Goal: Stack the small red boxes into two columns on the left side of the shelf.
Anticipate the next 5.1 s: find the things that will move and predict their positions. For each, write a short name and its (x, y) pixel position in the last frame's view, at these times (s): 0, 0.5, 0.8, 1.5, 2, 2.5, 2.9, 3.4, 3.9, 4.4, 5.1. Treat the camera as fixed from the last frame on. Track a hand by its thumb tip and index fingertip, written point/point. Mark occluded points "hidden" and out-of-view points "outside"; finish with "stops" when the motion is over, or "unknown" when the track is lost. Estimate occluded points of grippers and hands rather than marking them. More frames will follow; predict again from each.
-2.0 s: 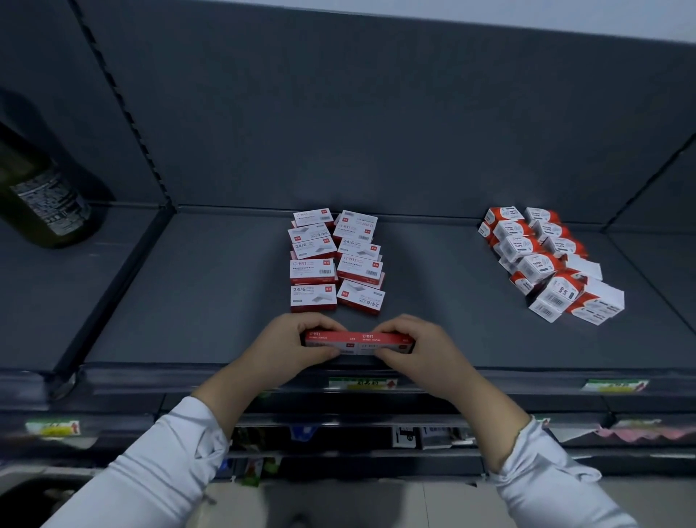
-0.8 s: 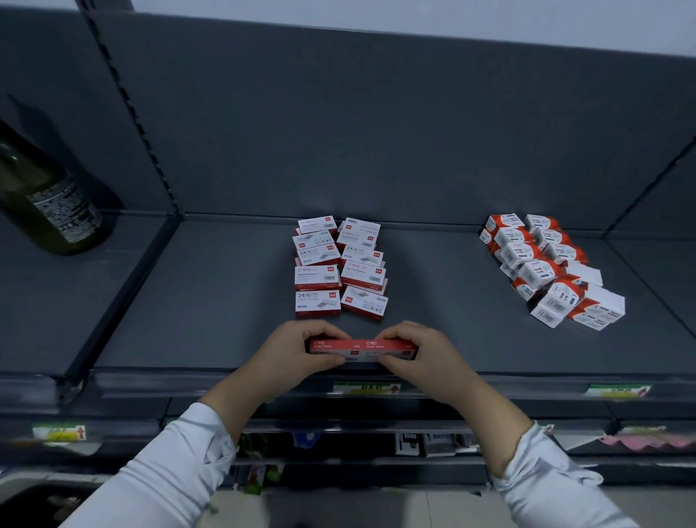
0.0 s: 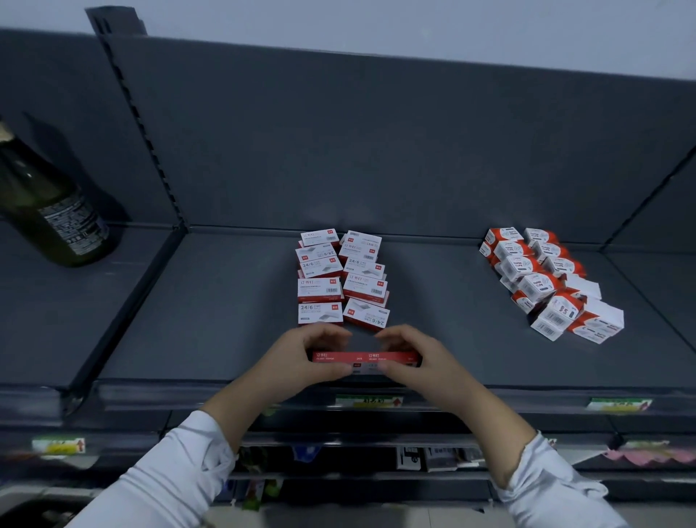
small red and white staple box: (320, 314) (321, 314) (323, 315) (344, 266) (348, 264) (351, 259) (356, 263) (348, 271) stops
small red and white staple box: (367, 315) (366, 312) (370, 311) (402, 273) (410, 269) (425, 275) (421, 276) (412, 280) (414, 277) (411, 272) (413, 271)
left hand: (350, 370)/(352, 339) (318, 324)/(300, 306) (318, 329)/(307, 304) (336, 289)/(331, 254) (340, 288)/(335, 249) (341, 280)/(340, 242) (346, 282)/(346, 238) (339, 284)/(344, 267) (339, 291)/(344, 222) (341, 289)/(352, 217) (342, 285)/(345, 254)
right hand: (378, 363)/(375, 343) (369, 323)/(384, 311) (373, 326)/(388, 308) (408, 289)/(419, 262) (418, 283)/(424, 255) (430, 270)/(425, 242) (411, 272)/(408, 255) (405, 274)/(397, 262) (402, 293)/(409, 253) (403, 287)/(410, 244) (407, 284)/(413, 255)

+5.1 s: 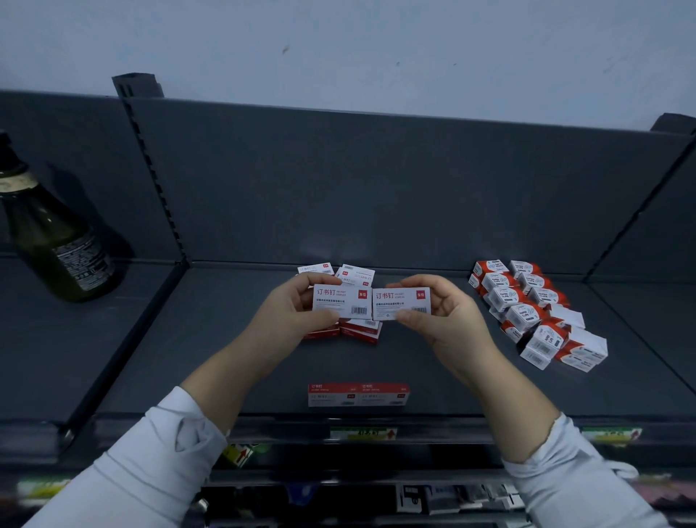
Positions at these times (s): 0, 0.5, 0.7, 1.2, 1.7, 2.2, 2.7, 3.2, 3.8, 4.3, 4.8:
small red and white staple box: (343, 302) (341, 310) (339, 329) (330, 366) (335, 372) stops
small red and white staple box: (401, 304) (397, 315) (394, 329) (386, 365) (382, 371) stops
small red and white staple box: (359, 320) (359, 320) (359, 320) (359, 320) (359, 320) (359, 320) (359, 320) (359, 320) (359, 320) (359, 318) (374, 314)
left hand: (336, 318)/(338, 289) (336, 326)/(341, 291) (341, 335)/(344, 315) (335, 367)/(334, 357) (328, 363)/(343, 364) (327, 372)/(343, 369) (342, 396)/(346, 374) (342, 399)/(344, 373) (342, 397)/(343, 359) (315, 337)/(302, 313) (317, 329)/(308, 305)
right hand: (396, 316)/(401, 289) (389, 323)/(391, 300) (381, 333)/(386, 316) (376, 370)/(384, 362) (389, 363)/(377, 363) (388, 369)/(376, 368) (372, 398)/(374, 373) (371, 396)/(373, 374) (376, 386)/(373, 363) (366, 325)/(375, 315) (379, 325)/(389, 311)

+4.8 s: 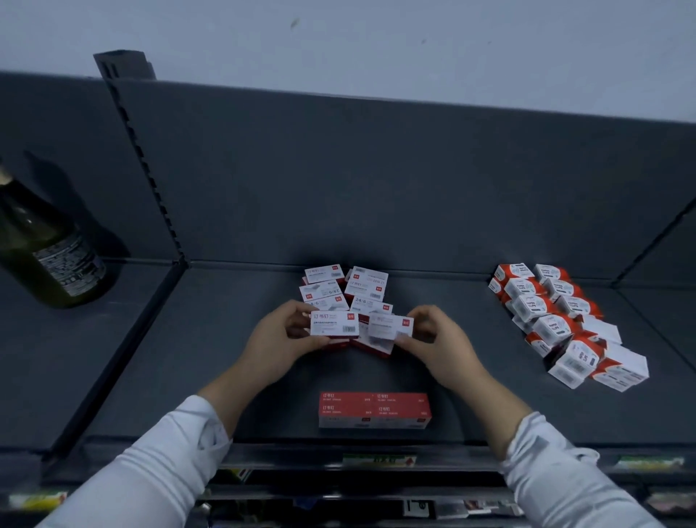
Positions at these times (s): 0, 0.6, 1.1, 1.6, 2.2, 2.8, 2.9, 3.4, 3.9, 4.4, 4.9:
small red and white staple box: (335, 323) (354, 310) (352, 315) (353, 321) (349, 366) (349, 381) stops
small red and white staple box: (390, 327) (408, 315) (412, 320) (412, 328) (402, 369) (400, 383) stops
small red and white staple box: hidden (328, 343) (328, 343) (328, 343) (328, 343) (328, 343) (328, 343) (328, 343) (328, 343) (327, 337) (348, 299)
small red and white staple box: (373, 342) (373, 342) (373, 342) (373, 342) (373, 342) (373, 342) (373, 342) (373, 342) (373, 342) (376, 340) (403, 307)
left hand: (328, 343)/(318, 316) (343, 333)/(337, 301) (338, 323)/(335, 299) (338, 327)/(335, 302) (348, 368)/(339, 356) (365, 426)/(362, 367) (364, 425)/(362, 371) (361, 424)/(365, 373) (336, 354)/(332, 330) (320, 353)/(310, 326) (335, 319)/(338, 287)
right hand: (396, 339)/(407, 323) (418, 328)/(424, 304) (421, 334)/(430, 309) (421, 342)/(432, 317) (400, 369)/(405, 359) (384, 429)/(381, 372) (385, 425)/(381, 375) (383, 424)/(380, 380) (394, 369)/(394, 348) (383, 356)/(394, 342) (419, 330)/(423, 301)

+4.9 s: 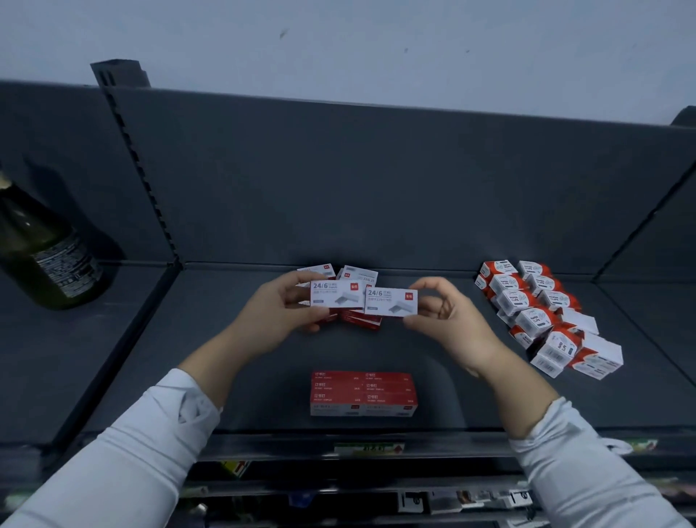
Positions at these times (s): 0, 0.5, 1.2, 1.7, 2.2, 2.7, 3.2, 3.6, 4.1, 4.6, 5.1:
small red and white staple box: (337, 294) (349, 300) (354, 302) (345, 312) (335, 314) (340, 325) (337, 354) (340, 363) (345, 367) (345, 367) (338, 366)
small red and white staple box: (390, 302) (407, 302) (413, 304) (404, 315) (396, 315) (397, 326) (383, 356) (385, 365) stops
left hand: (325, 314)/(328, 283) (339, 309)/(337, 290) (346, 326)/(341, 282) (338, 339)/(348, 294) (330, 338)/(340, 300) (341, 330)/(341, 310) (350, 354)/(342, 341) (360, 380)/(354, 357) (365, 418)/(359, 363) (366, 418)/(358, 360) (320, 321)/(308, 292)
right hand: (405, 323)/(409, 295) (418, 312)/(426, 295) (413, 308)/(422, 281) (402, 316)/(405, 292) (394, 316)/(397, 296) (387, 324)/(388, 306) (386, 353)/(380, 346) (373, 377)/(374, 359) (366, 413)/(369, 361) (366, 414)/(370, 363) (369, 320)/(371, 292)

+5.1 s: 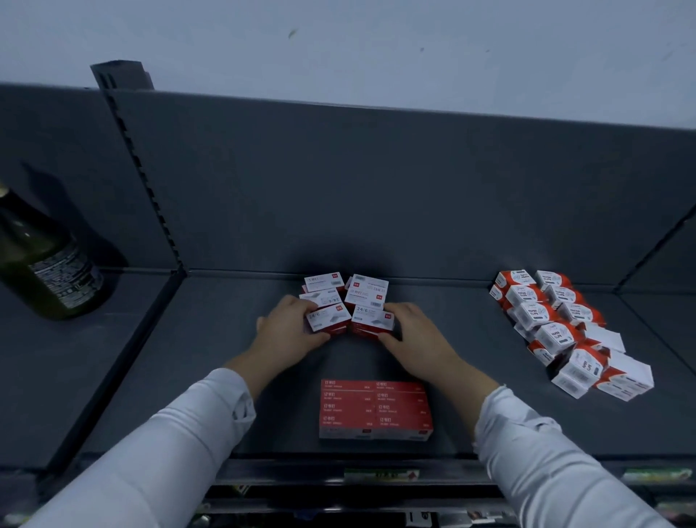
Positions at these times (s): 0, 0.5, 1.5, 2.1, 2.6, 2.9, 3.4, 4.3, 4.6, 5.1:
small red and white staple box: (328, 318) (330, 309) (349, 304) (334, 311) (331, 301) (334, 300) (333, 298) (332, 319) (347, 351) (350, 372)
small red and white staple box: (373, 318) (387, 304) (419, 312) (405, 313) (398, 305) (400, 303) (401, 303) (398, 320) (401, 357) (398, 373)
left hand: (328, 334)/(315, 303) (323, 326)/(327, 296) (347, 326)/(343, 280) (328, 338)/(323, 293) (325, 322)/(318, 268) (327, 317)/(316, 262) (327, 318)/(327, 276) (331, 331)/(328, 304) (353, 352)/(356, 337) (362, 370)/(362, 364)
right hand: (380, 333)/(382, 304) (394, 319)/(394, 294) (420, 328)/(413, 299) (404, 339)/(405, 300) (395, 315)/(393, 282) (397, 304)/(395, 278) (400, 305)/(396, 279) (392, 322)/(391, 298) (391, 355)/(390, 346) (393, 370)/(388, 360)

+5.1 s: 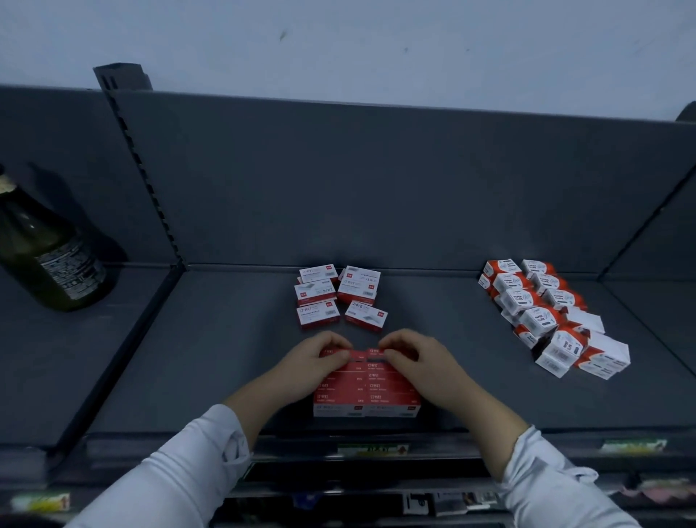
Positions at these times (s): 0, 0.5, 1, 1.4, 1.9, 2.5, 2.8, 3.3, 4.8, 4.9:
small red and white staple box: (318, 314) (318, 314) (318, 314) (318, 314) (317, 311) (324, 319) (328, 297) (349, 285) (354, 277) (354, 279)
small red and white staple box: (365, 316) (365, 316) (365, 316) (365, 316) (365, 315) (372, 321) (384, 306) (403, 288) (414, 283) (416, 283)
left hand: (354, 353)/(354, 348) (361, 416)/(358, 344) (362, 415)/(357, 347) (362, 416)/(358, 340) (315, 324)/(306, 299) (318, 333)/(313, 306) (321, 318)/(321, 294) (342, 304)/(344, 273) (348, 296)/(348, 257) (349, 297)/(349, 259)
right hand: (383, 352)/(379, 344) (374, 421)/(374, 336) (372, 416)/(367, 350) (368, 413)/(368, 338) (372, 317)/(375, 306) (375, 332)/(386, 317) (389, 313)/(390, 299) (409, 293)/(402, 280) (415, 287)/(411, 273) (413, 295)/(413, 269)

